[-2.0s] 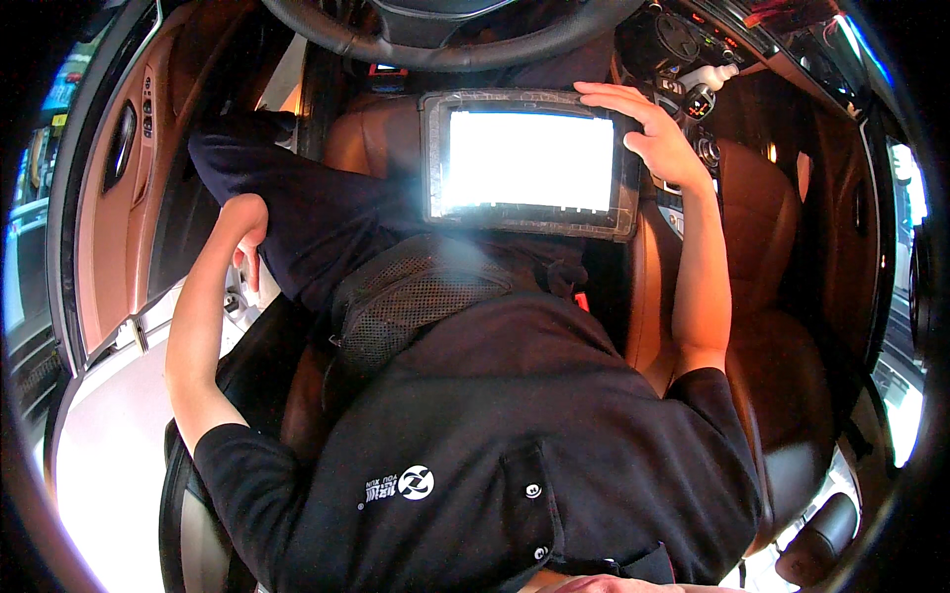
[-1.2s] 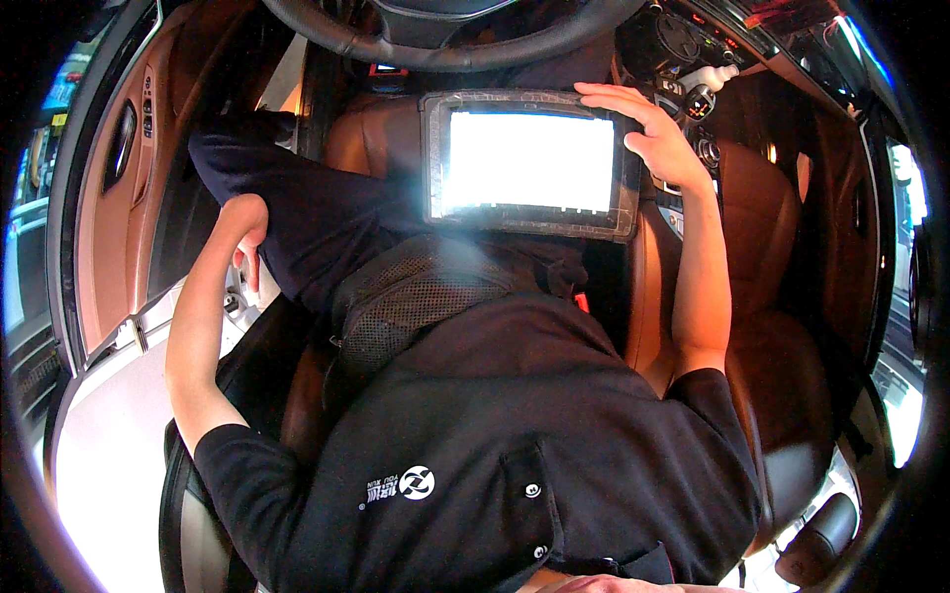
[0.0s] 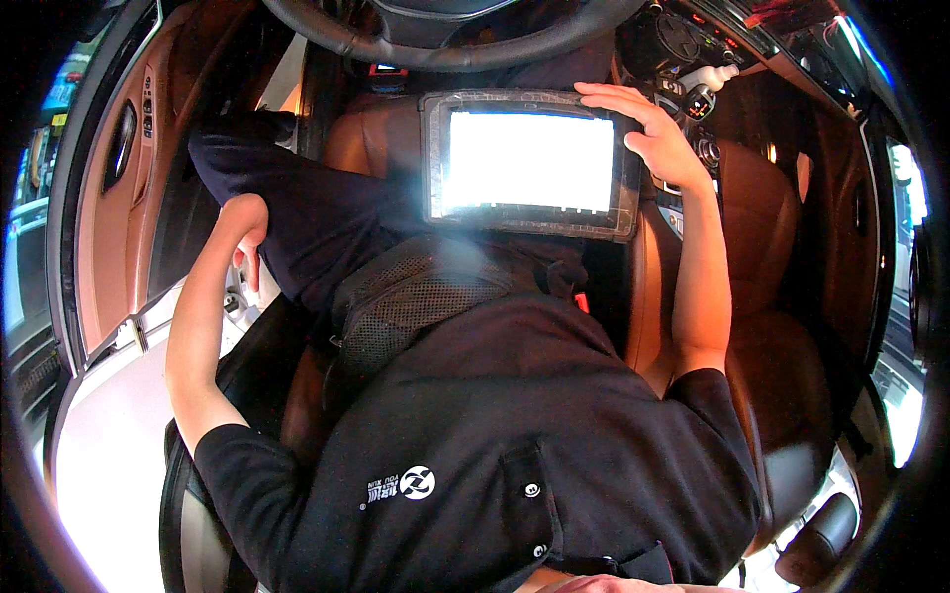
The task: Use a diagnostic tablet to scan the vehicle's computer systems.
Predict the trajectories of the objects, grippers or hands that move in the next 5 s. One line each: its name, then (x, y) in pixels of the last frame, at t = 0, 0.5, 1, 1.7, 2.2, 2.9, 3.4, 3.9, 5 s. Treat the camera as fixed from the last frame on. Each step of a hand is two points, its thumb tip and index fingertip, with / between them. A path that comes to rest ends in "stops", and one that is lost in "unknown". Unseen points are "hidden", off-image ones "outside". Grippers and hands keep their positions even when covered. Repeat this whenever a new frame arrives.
left hand: (251, 271)/(249, 280) (232, 248)/(255, 278) (250, 271)/(250, 281) (240, 260)/(254, 280) (241, 259)/(251, 278) (243, 266)/(251, 282) (248, 275)/(251, 284) (247, 272)/(250, 281) (250, 246)/(247, 255)

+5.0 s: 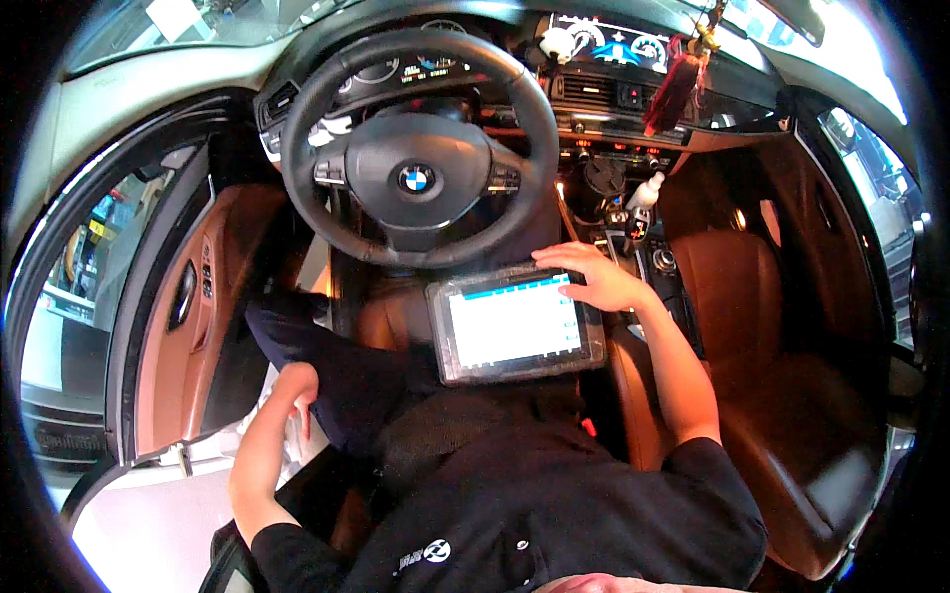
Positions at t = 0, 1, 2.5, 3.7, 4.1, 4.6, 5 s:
left hand: (293, 406)/(290, 413) (295, 398)/(306, 416) (291, 413)/(293, 413) (287, 417)/(296, 438) (284, 407)/(303, 429) stops
right hand: (562, 287)/(539, 260) (564, 289)/(542, 261) (567, 289)/(542, 264) (570, 284)/(544, 260) (561, 329)/(533, 264) (562, 299)/(537, 254) (558, 299)/(535, 254)

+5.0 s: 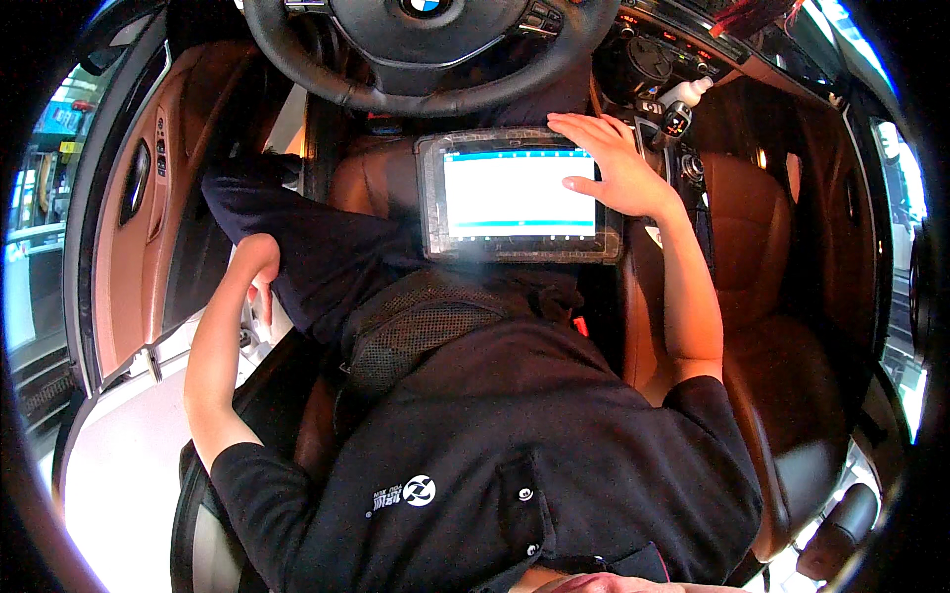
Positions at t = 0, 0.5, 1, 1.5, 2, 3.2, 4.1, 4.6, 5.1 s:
right hand: (573, 176)/(554, 119) (572, 177)/(555, 120) (574, 177)/(554, 120) (576, 170)/(553, 119) (572, 169)/(553, 119) (562, 164)/(549, 121) (554, 163)/(547, 116) (571, 182)/(554, 124) (585, 206)/(566, 128)

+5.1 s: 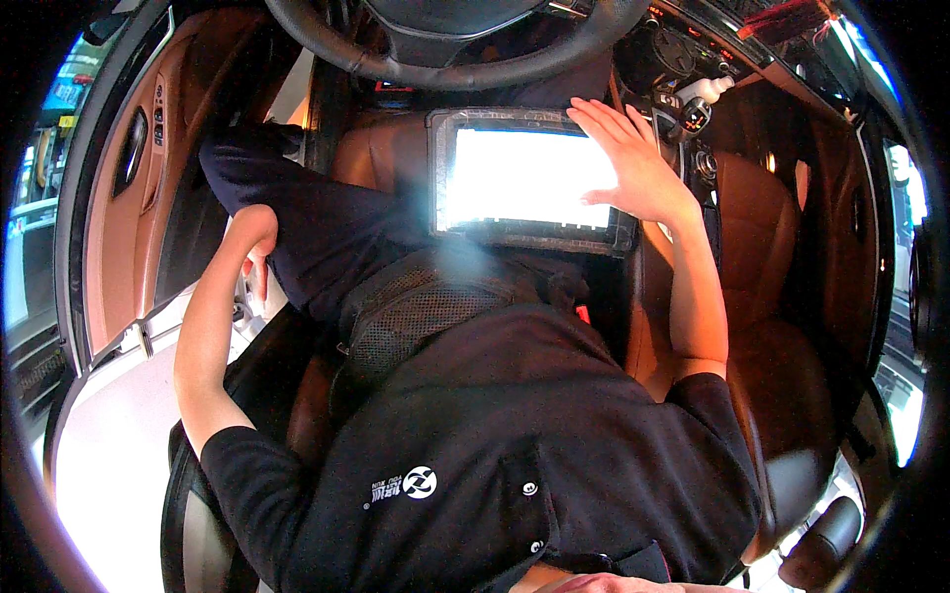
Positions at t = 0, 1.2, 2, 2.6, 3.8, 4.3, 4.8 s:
left hand: (251, 270)/(262, 290) (232, 275)/(257, 303) stops
right hand: (592, 188)/(575, 107) (573, 155)/(563, 96) (572, 163)/(561, 97) (581, 147)/(565, 99) (580, 150)/(564, 98) (534, 214)/(517, 192) (525, 224)/(503, 193)

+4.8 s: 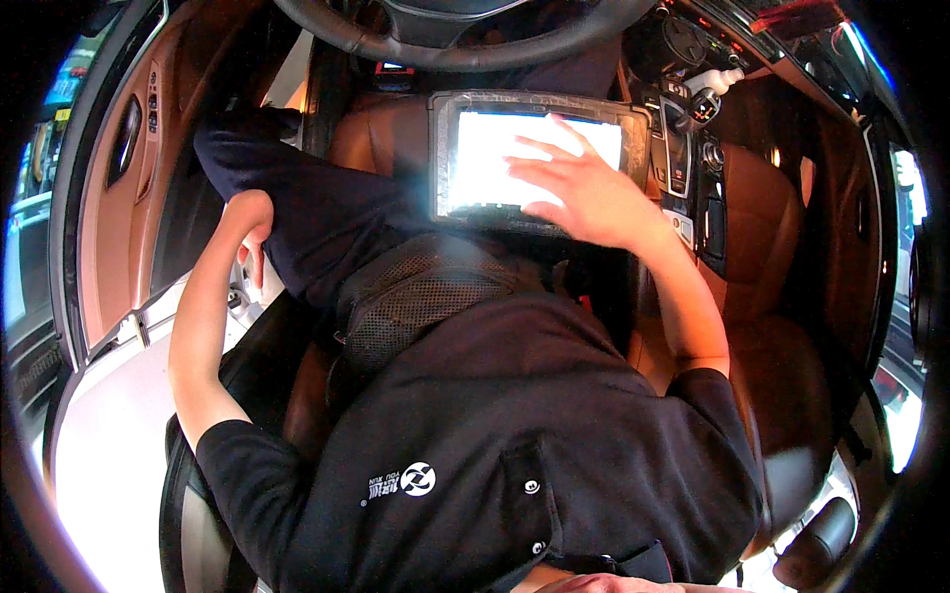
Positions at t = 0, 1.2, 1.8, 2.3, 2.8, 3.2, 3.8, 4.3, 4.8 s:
left hand: (235, 240)/(254, 273) (251, 265)/(255, 276) (246, 252)/(253, 276) (241, 247)/(251, 275) (248, 261)/(253, 277) (256, 276)/(251, 275) (238, 243)/(260, 273) (254, 262)/(258, 276) (258, 261)/(259, 272)
right hand: (533, 211)/(514, 178) (599, 146)/(580, 91) unknown

